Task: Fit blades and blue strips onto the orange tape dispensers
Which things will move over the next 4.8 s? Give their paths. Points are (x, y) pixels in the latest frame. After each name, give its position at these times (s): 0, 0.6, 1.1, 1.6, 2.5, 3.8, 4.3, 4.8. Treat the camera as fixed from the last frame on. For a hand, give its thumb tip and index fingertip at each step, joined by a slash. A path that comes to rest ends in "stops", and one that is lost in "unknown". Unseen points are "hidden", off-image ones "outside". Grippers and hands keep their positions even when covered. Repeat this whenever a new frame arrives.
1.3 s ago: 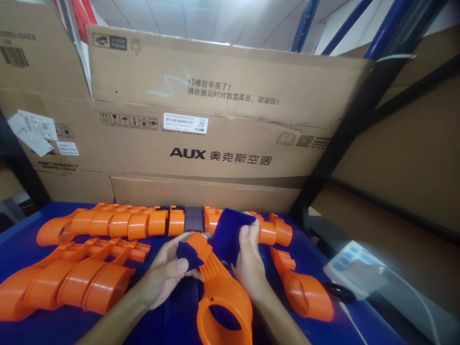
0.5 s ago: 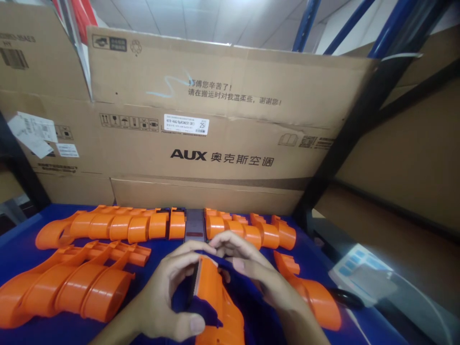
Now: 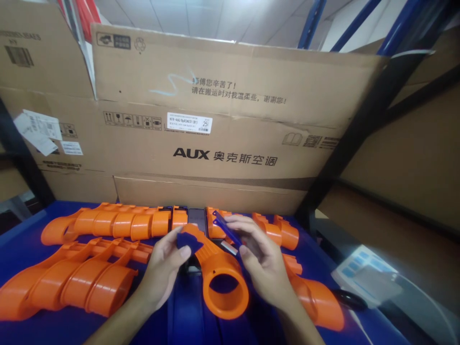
orange tape dispenser: (218, 270) (218, 271) (217, 268) (214, 266) (209, 239) (140, 284) (136, 281) (132, 275)
blue plastic strip: (230, 235) (218, 245) (219, 244) (217, 245) (209, 260) hidden hidden hidden
orange tape dispenser: (114, 283) (114, 283) (114, 283) (114, 283) (114, 283) (114, 283) (114, 283) (96, 256)
left hand: (189, 245)/(192, 226) (191, 241)/(191, 225) (192, 245)/(188, 223) (189, 252)/(182, 223) unknown
right hand: (238, 242)/(228, 227) (229, 255)/(215, 241) (223, 252)/(216, 235) (220, 255)/(215, 229) (212, 269)/(213, 240) (264, 223)/(230, 235) (267, 224)/(233, 236) (261, 226)/(232, 236)

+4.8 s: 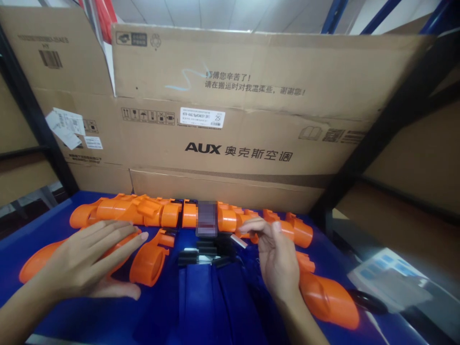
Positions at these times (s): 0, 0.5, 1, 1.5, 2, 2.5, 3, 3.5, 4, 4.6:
orange tape dispenser: (119, 238) (218, 237) (216, 268) (199, 267) (198, 259) (198, 257) (206, 268) (206, 269) (203, 270) (205, 261)
small metal blade: (239, 241) (238, 241) (237, 241) (237, 241) (236, 236) (235, 230) (228, 226) (232, 222) (231, 222) (221, 214)
left hand: (130, 273)/(143, 240) (218, 285)/(244, 276) (219, 233)/(221, 219) (201, 224)/(198, 213) (195, 220)/(190, 209) (196, 219)/(193, 211) (204, 228)/(201, 216) (203, 227)/(200, 215) (204, 226)/(201, 215) (201, 222)/(195, 211)
right hand: (273, 220)/(243, 228) (239, 218)/(230, 222) (240, 218)/(234, 237) (244, 243)/(247, 248) (242, 240)/(247, 249) (241, 239)/(244, 241) (238, 223)/(235, 221) (241, 221)/(238, 217) (240, 222)/(237, 218) (237, 222)/(234, 214)

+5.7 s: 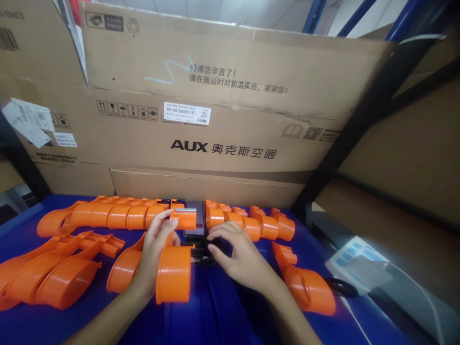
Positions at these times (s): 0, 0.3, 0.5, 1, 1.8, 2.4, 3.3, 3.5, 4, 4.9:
orange tape dispenser: (175, 263) (176, 265) (177, 266) (187, 269) (200, 285) (187, 275) (186, 278) (187, 277) (189, 279) (192, 284)
black plastic roller: (207, 260) (209, 261) (209, 260) (221, 223) (207, 231) (191, 223) (193, 224) (192, 223) (193, 227) (194, 227)
small blue end cap: hidden hidden hidden hidden hidden hidden hidden (231, 228) (218, 228) (209, 233)
left hand: (177, 219)/(175, 213) (177, 218)/(176, 212) (179, 220)/(176, 212) (187, 224)/(183, 214) (201, 239)/(199, 221) (191, 232)/(187, 216) (191, 232)/(188, 217) (191, 231)/(187, 217) (194, 231)/(189, 220) (196, 234)/(189, 221)
right hand: (213, 243)/(209, 241) (215, 264)/(213, 257) (215, 264)/(212, 259) (223, 229)/(221, 222) (210, 236)/(205, 220) (238, 253)/(234, 242) (243, 244)/(238, 240) (233, 230)/(228, 224) (224, 225)/(221, 221) (212, 239)/(214, 248)

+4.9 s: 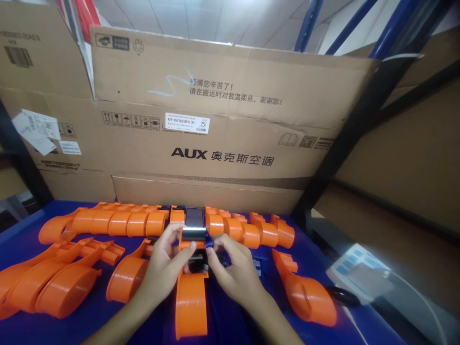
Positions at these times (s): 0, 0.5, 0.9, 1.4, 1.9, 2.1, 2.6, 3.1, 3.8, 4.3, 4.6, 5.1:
orange tape dispenser: (191, 291) (193, 292) (185, 295) (186, 304) (174, 270) (175, 273) (177, 279) (185, 299) (192, 273) (206, 261) (206, 260) (201, 232)
small blue end cap: (208, 240) (208, 238) (211, 243) (202, 250) (171, 218) (172, 219) (174, 223) (193, 242) (181, 231) (185, 240) (184, 245) hidden
blue plastic strip: hidden hidden hidden hidden hidden hidden hidden (219, 256) (212, 239) (214, 239) (213, 239) (209, 246)
left hand: (195, 241)/(188, 227) (196, 242)/(188, 227) (200, 242)/(192, 222) (205, 252)/(208, 231) (171, 217)/(186, 222) (172, 217)/(192, 221) (175, 225)/(187, 218) (191, 242)/(196, 227) (182, 232)/(186, 217) (188, 241)/(179, 216) (189, 247)/(181, 216) (192, 245)/(182, 220)
right hand: (211, 246)/(214, 255) (209, 248)/(213, 259) (222, 237)/(218, 229) (206, 243)/(209, 240) (199, 268)/(202, 263) (190, 289)/(198, 271) (203, 253)/(205, 256) (221, 225)/(225, 235) (212, 245)/(213, 228) (209, 246)/(208, 228) (210, 246)/(210, 223) (204, 256)/(210, 226)

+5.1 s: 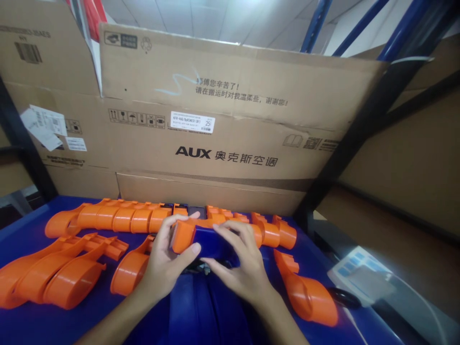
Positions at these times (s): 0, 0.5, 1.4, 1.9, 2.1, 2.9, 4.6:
orange tape dispenser: (205, 230) (204, 229) (219, 246) (206, 266) (168, 260) (113, 267) (114, 268)
orange tape dispenser: (79, 275) (79, 275) (79, 275) (79, 275) (79, 275) hidden (204, 273)
black plastic roller: hidden hidden (206, 214) (221, 210) (193, 198) hidden hidden
blue plastic strip: (213, 244) (211, 247) (231, 225) (231, 251) (201, 238) hidden hidden
left hand: (197, 243)/(186, 218) (197, 241)/(184, 223) (212, 275)/(199, 217) (190, 269)/(209, 251) (159, 280)/(166, 253) (97, 277)/(135, 246) (201, 264)/(204, 220)
right hand: (208, 254)/(214, 225) (207, 255)/(213, 227) (233, 242)/(230, 216) (236, 238)/(210, 229) (244, 234)/(213, 231) (252, 219)/(225, 233) (225, 224)/(226, 248)

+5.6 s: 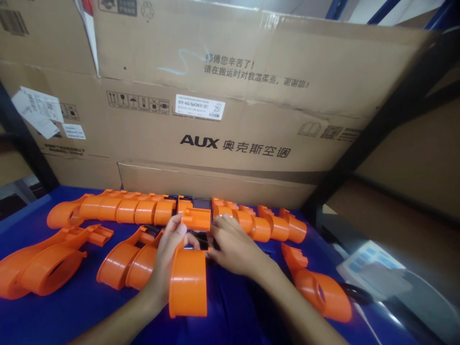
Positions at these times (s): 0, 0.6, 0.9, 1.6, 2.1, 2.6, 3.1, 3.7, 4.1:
orange tape dispenser: (189, 270) (203, 276) (204, 275) (213, 282) (197, 278) (199, 280) (203, 278) (216, 289) (217, 287)
small metal blade: hidden (231, 219) (229, 220) (214, 220) (207, 218) (208, 219) (208, 220) (210, 225) hidden
black plastic roller: hidden hidden hidden hidden hidden (225, 252) (234, 231) (220, 231) (217, 229)
left hand: (186, 222)/(191, 226) (200, 228)/(198, 221) (200, 229)/(199, 221) (207, 235)/(203, 220) (199, 227)/(204, 232) (200, 229)/(201, 228) (201, 229)/(199, 223) (210, 241)/(203, 223) (206, 239)/(200, 223)
right hand: (213, 242)/(213, 244) (236, 220)/(235, 223) (233, 220)/(231, 226) (232, 224)/(221, 243) (234, 234)/(232, 240) (232, 250)/(227, 246) (239, 234)/(238, 235) (229, 235)/(225, 229) (227, 232)/(223, 226)

